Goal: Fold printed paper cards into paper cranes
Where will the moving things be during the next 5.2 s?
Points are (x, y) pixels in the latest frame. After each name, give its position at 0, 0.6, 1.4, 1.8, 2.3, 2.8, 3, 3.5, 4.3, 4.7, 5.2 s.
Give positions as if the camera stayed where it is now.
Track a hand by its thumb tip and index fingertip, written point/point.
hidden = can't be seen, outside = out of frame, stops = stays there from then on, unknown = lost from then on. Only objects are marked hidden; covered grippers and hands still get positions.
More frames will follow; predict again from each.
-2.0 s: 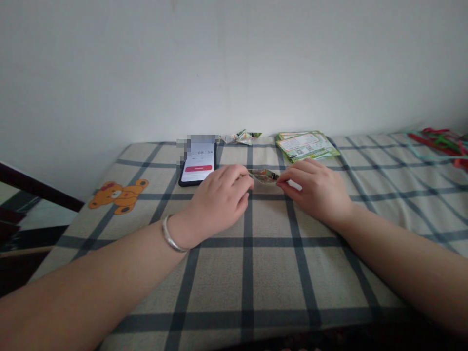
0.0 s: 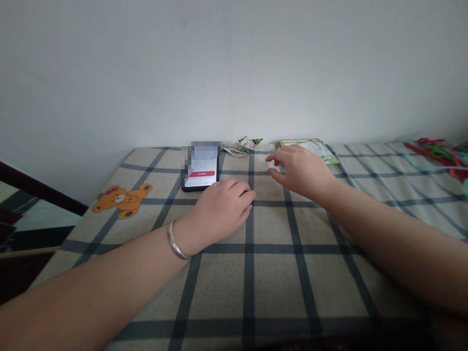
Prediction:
green-edged printed paper card: (311, 148) (304, 151) (303, 157) (295, 161) (280, 174) (271, 188) (270, 188) (266, 193) (274, 221) (272, 218) (269, 214)
left hand: (249, 204)/(253, 199) (249, 204)/(254, 199) (251, 206)/(256, 199) (252, 206)/(256, 199) (252, 205)/(258, 189) (253, 207)/(253, 199) (255, 205)/(249, 205) (264, 218)/(259, 216) (252, 203)/(258, 196) (258, 203)/(260, 201) (262, 214)/(262, 201)
right hand: (271, 169)/(268, 162) (296, 174)/(300, 163) (303, 171)/(303, 174) (298, 177)/(291, 174) (288, 192)/(285, 193) (287, 204)/(282, 205) (287, 204)/(282, 201) (279, 216)/(276, 217) (293, 239)/(292, 246) (278, 225)/(279, 226) (272, 208)/(274, 211)

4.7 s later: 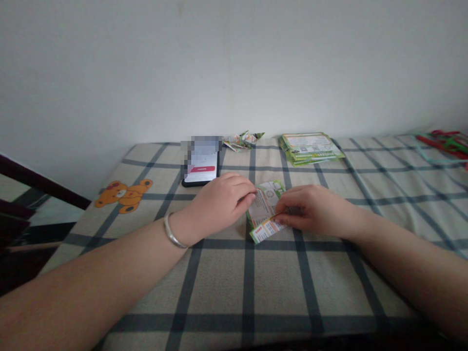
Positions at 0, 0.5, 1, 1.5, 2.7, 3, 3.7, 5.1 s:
green-edged printed paper card: (268, 210) (265, 206) (264, 206) (262, 202) (264, 200) (264, 200) (265, 200) (268, 198)
left hand: (255, 196)/(259, 194) (260, 208)/(261, 194) (257, 208)/(258, 196) (256, 199)/(257, 195) (255, 203)/(254, 187) (255, 203)/(254, 187) (252, 204)/(251, 190) (250, 187)/(257, 182)
right hand: (277, 220)/(278, 221) (271, 202)/(273, 205) (276, 216)/(269, 210) (273, 207)/(270, 202) (269, 194)/(275, 184) (269, 194)/(274, 185) (269, 195)/(274, 187) (278, 183)/(273, 178)

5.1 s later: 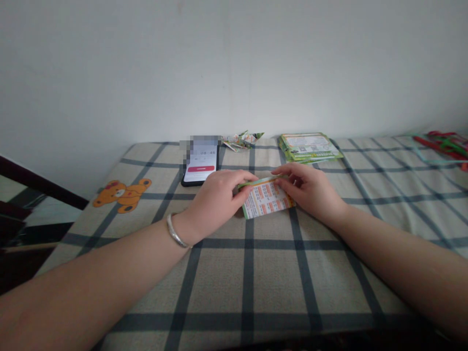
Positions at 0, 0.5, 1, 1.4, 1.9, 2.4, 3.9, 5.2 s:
green-edged printed paper card: (268, 197) (264, 199) (263, 200) (266, 199) (267, 197) (268, 195) (267, 189) (266, 185)
left hand: (250, 187)/(257, 182) (250, 183)/(253, 182) (251, 184)/(253, 183) (254, 189)/(258, 184) (255, 186)/(259, 182) (255, 186)/(257, 179) (250, 180)/(252, 172) (247, 179)/(256, 176)
right hand: (277, 182)/(272, 177) (270, 194)/(275, 184) (271, 190)/(276, 188) (275, 184)/(279, 185) (276, 182)/(281, 182) (277, 179)/(281, 179) (278, 175)/(278, 173) (280, 168)/(281, 174)

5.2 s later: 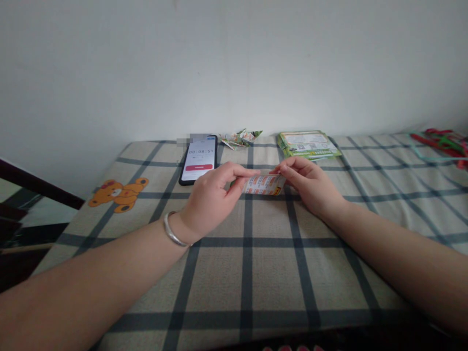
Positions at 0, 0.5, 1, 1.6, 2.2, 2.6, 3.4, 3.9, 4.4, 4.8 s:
green-edged printed paper card: (263, 183) (261, 186) (259, 194) (259, 193) (261, 194) (262, 187) (261, 190) stops
left hand: (244, 178)/(253, 175) (245, 177)/(249, 173) (250, 181)/(258, 179) (249, 181)/(261, 173) (250, 181)/(258, 173) (245, 177)/(250, 169) (244, 183)/(250, 178) (243, 184)/(248, 181) stops
right hand: (278, 166)/(279, 172) (278, 177)/(278, 177) (272, 182)/(268, 176) (273, 182)/(272, 173) (272, 179)/(270, 176) (274, 175)/(274, 171) (273, 183)/(273, 178) (273, 184)/(272, 181) (274, 185)/(275, 184) (274, 184)/(275, 184)

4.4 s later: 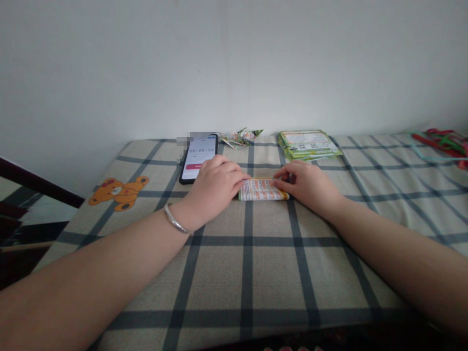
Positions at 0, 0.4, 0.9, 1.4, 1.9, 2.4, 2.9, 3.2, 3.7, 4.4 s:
left hand: (245, 183)/(250, 179) (244, 184)/(250, 182) (244, 199)/(248, 192) (239, 200)/(246, 192) (243, 204)/(253, 196) (240, 208)/(255, 203) (241, 211)/(252, 210) (242, 212)/(250, 209) (239, 210)/(252, 209) (235, 205)/(254, 210)
right hand: (274, 183)/(276, 182) (274, 182)/(276, 182) (276, 180)/(275, 181) (270, 202)/(262, 198) (270, 201)/(263, 199) (269, 203)/(262, 201) (269, 204)/(263, 204) (269, 206)/(260, 207) (268, 206)/(261, 207) (275, 207)/(268, 210)

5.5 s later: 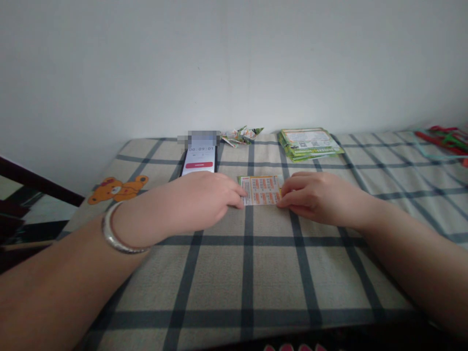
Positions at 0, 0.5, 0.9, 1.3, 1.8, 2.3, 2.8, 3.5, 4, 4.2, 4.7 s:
right hand: (289, 206)/(281, 212) (295, 205)/(287, 212) (302, 205)/(293, 211) (303, 204)/(294, 210) (279, 204)/(275, 198) (276, 193)/(275, 195) (275, 199)/(271, 198) (275, 196)/(271, 198) (281, 189)/(279, 192) (285, 187)/(283, 188) (287, 188)/(284, 186)

